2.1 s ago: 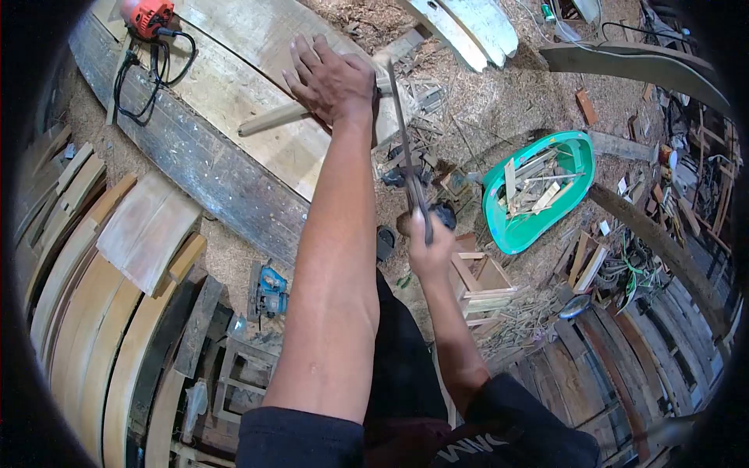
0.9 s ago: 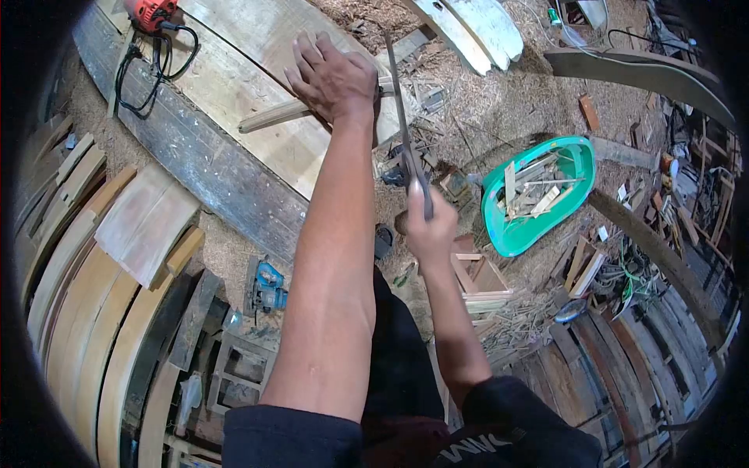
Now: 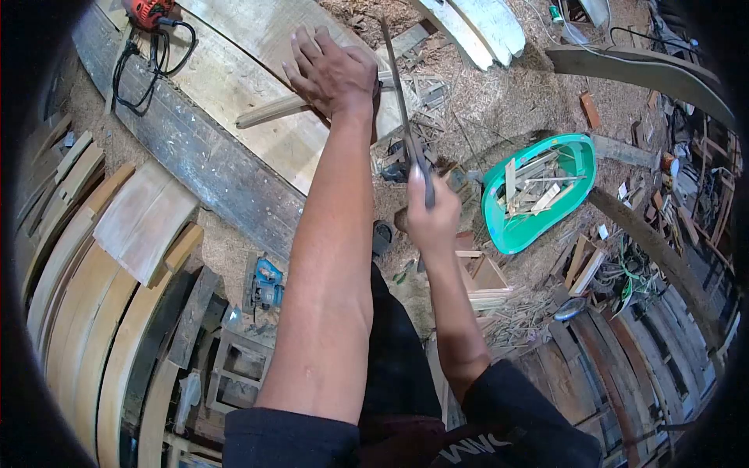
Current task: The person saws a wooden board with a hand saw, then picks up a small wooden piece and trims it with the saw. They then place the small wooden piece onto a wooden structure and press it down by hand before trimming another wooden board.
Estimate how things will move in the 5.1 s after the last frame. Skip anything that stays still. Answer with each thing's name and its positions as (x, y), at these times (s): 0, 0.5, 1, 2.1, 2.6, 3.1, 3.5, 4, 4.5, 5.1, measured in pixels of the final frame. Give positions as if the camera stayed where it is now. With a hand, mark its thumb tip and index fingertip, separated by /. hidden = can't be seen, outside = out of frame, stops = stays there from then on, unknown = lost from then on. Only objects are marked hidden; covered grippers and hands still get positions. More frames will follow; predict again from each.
hand saw: (406, 126) (411, 159) (427, 121) (404, 81) (411, 115) (403, 100) (396, 80) (417, 128) (411, 156) (406, 154)
narrow wooden stick with slot: (312, 101) (312, 101) (308, 90) (307, 83) (307, 80) (308, 81) (307, 85) (312, 86) (322, 119) (324, 120)
left hand: (344, 47)/(320, 26) (342, 46)/(319, 27) (331, 26)/(298, 16) (332, 25)/(299, 11) (331, 26)/(298, 10) (331, 23)/(300, 8) (330, 25)/(300, 11) (366, 52)/(357, 37) (376, 111)/(377, 91) (377, 109)/(379, 91)
right hand: (414, 172)/(413, 192) (418, 214)/(416, 228) (424, 187)/(429, 192) (419, 139)/(429, 160) (418, 176)/(425, 196) (408, 155)/(416, 176) (406, 143)/(413, 162) (428, 179)/(432, 198) (416, 212)/(415, 226) (409, 210)/(409, 221)

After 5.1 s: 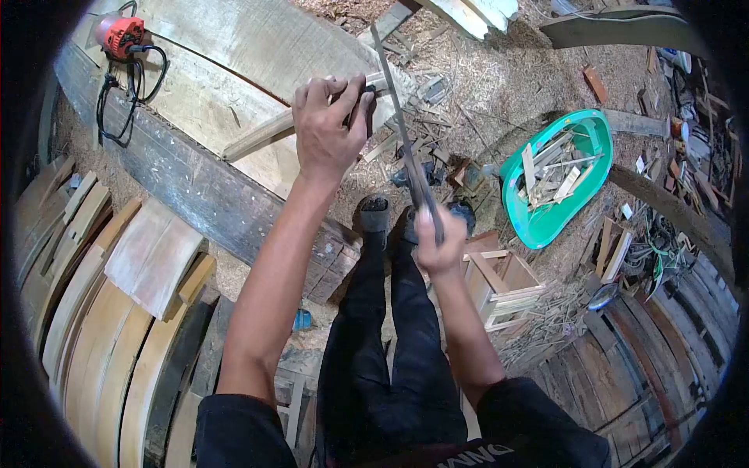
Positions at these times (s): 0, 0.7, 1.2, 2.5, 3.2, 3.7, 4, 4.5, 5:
hand saw: (407, 145) (418, 158) (406, 127) (422, 160) (438, 151) (421, 108) (432, 128) (413, 95) (444, 144)
left hand: (365, 97)/(362, 76) (366, 101)/(362, 81) (362, 98)/(358, 78) (366, 92)/(361, 73) (325, 27)/(271, 21) (324, 28)/(274, 20) unknown
right hand: (419, 211)/(422, 225) (429, 231)/(429, 243) (417, 185)/(420, 203) (437, 227)/(441, 245) (463, 216)/(468, 232) (453, 169)/(460, 186) (464, 193)/(467, 211) (447, 161)/(455, 179) (469, 205)/(470, 219)

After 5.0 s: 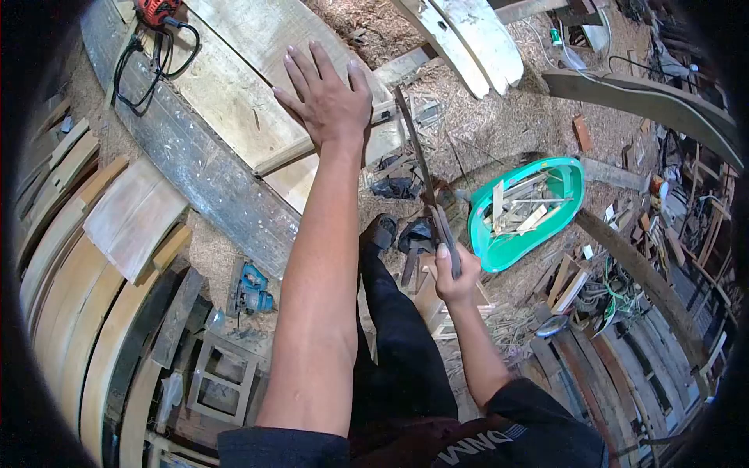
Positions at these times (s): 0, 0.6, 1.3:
hand saw: (427, 185) (415, 143) (413, 136)
right hand: (437, 237)/(435, 246) (430, 196)/(428, 208) (427, 195)/(426, 209)

